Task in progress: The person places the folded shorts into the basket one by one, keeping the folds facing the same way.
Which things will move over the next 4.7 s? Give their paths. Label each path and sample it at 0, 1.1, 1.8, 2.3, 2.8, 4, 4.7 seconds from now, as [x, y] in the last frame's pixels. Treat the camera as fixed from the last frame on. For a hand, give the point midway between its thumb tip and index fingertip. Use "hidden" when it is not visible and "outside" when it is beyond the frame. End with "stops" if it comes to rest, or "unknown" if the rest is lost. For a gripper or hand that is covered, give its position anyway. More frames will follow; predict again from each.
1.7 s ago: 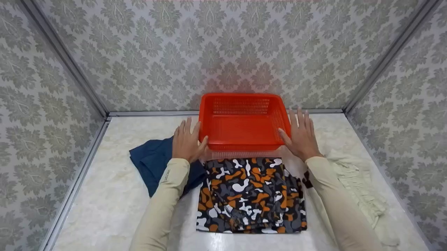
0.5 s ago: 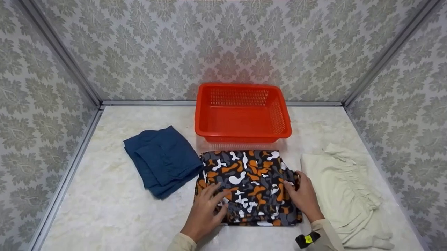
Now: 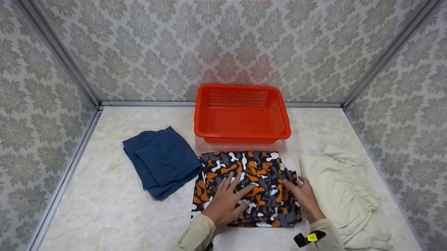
orange camouflage shorts: [246, 188] [245, 188] [249, 188] [253, 189] stops
left hand: [249, 192] [266, 188] [274, 192] [212, 186] [205, 182] [227, 171] [218, 175]
right hand: [288, 176] [267, 172] [275, 172] [283, 174] [287, 175] [279, 171] [276, 179]

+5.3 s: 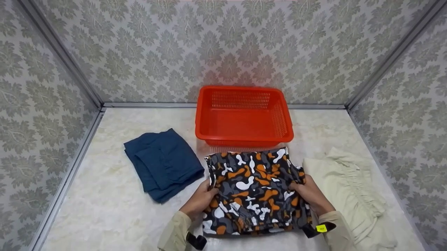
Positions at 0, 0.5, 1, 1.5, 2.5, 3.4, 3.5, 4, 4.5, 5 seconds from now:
orange camouflage shorts: [254, 192] [254, 184] [254, 165] [251, 145] [246, 118] [245, 113] [244, 114] [244, 115] stops
left hand: [215, 179] [211, 167] [209, 148] [217, 136] [214, 111] [218, 113] [219, 113] [219, 118] [220, 123] [228, 127]
right hand: [284, 183] [287, 176] [289, 154] [285, 130] [273, 112] [269, 114] [269, 114] [268, 118] [263, 119] [244, 126]

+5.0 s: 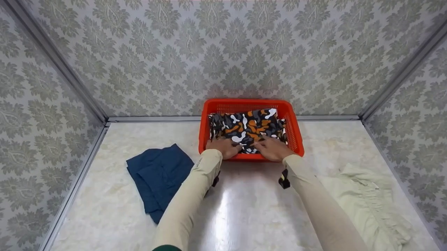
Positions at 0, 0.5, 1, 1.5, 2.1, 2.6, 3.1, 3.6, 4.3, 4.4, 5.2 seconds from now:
dark blue shorts: [162, 178] [162, 178] [162, 178] [162, 178] [167, 180] [171, 184] [179, 189] [187, 193] [199, 194] [201, 194] [225, 203]
left hand: [234, 143] [234, 144] [233, 142] [209, 143] [185, 189] [192, 196] [201, 200] [212, 203] [225, 204] [227, 204] [251, 203]
right hand: [250, 142] [256, 144] [255, 138] [266, 136] [287, 177] [279, 193] [277, 194] [276, 196] [272, 199] [272, 199] [266, 195]

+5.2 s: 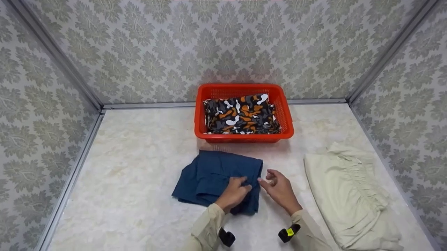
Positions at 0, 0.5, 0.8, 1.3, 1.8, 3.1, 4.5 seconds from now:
dark blue shorts: [221, 181] [230, 183] [232, 183] [240, 184] [243, 186] [245, 188] [243, 191]
left hand: [245, 179] [254, 179] [253, 180] [206, 170] [206, 168] [219, 178] [215, 181]
right hand: [259, 173] [259, 172] [263, 171] [268, 173] [268, 173] [271, 169] [259, 172]

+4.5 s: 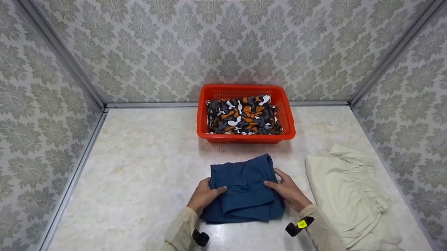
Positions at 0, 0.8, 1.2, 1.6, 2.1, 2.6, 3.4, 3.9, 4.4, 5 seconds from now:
dark blue shorts: [244, 191] [247, 174] [248, 153] [250, 137] [249, 125] [245, 114] [246, 116] stops
left hand: [216, 181] [215, 164] [221, 141] [227, 131] [228, 119] [225, 110] [226, 114] [234, 123] [235, 128] [234, 128]
right hand: [261, 173] [271, 159] [277, 139] [270, 129] [268, 123] [266, 114] [264, 119] [257, 123] [256, 128] [257, 128]

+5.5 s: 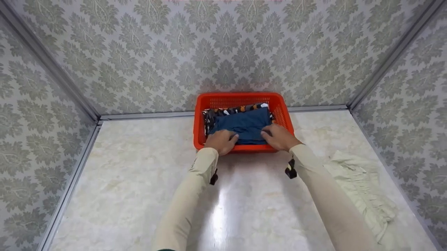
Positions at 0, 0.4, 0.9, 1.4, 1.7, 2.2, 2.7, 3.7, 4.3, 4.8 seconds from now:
cream shorts: [358, 196] [358, 196] [355, 206] [352, 207] [344, 206] [327, 203] [314, 203] [295, 203] [282, 202] [270, 200]
left hand: [233, 135] [229, 158] [229, 196] [243, 211] [252, 213] [263, 217] [271, 220] [251, 210] [240, 190] [234, 188]
right hand: [258, 131] [296, 135] [320, 182] [316, 183] [310, 182] [298, 174] [289, 172] [283, 173] [277, 177] [272, 178]

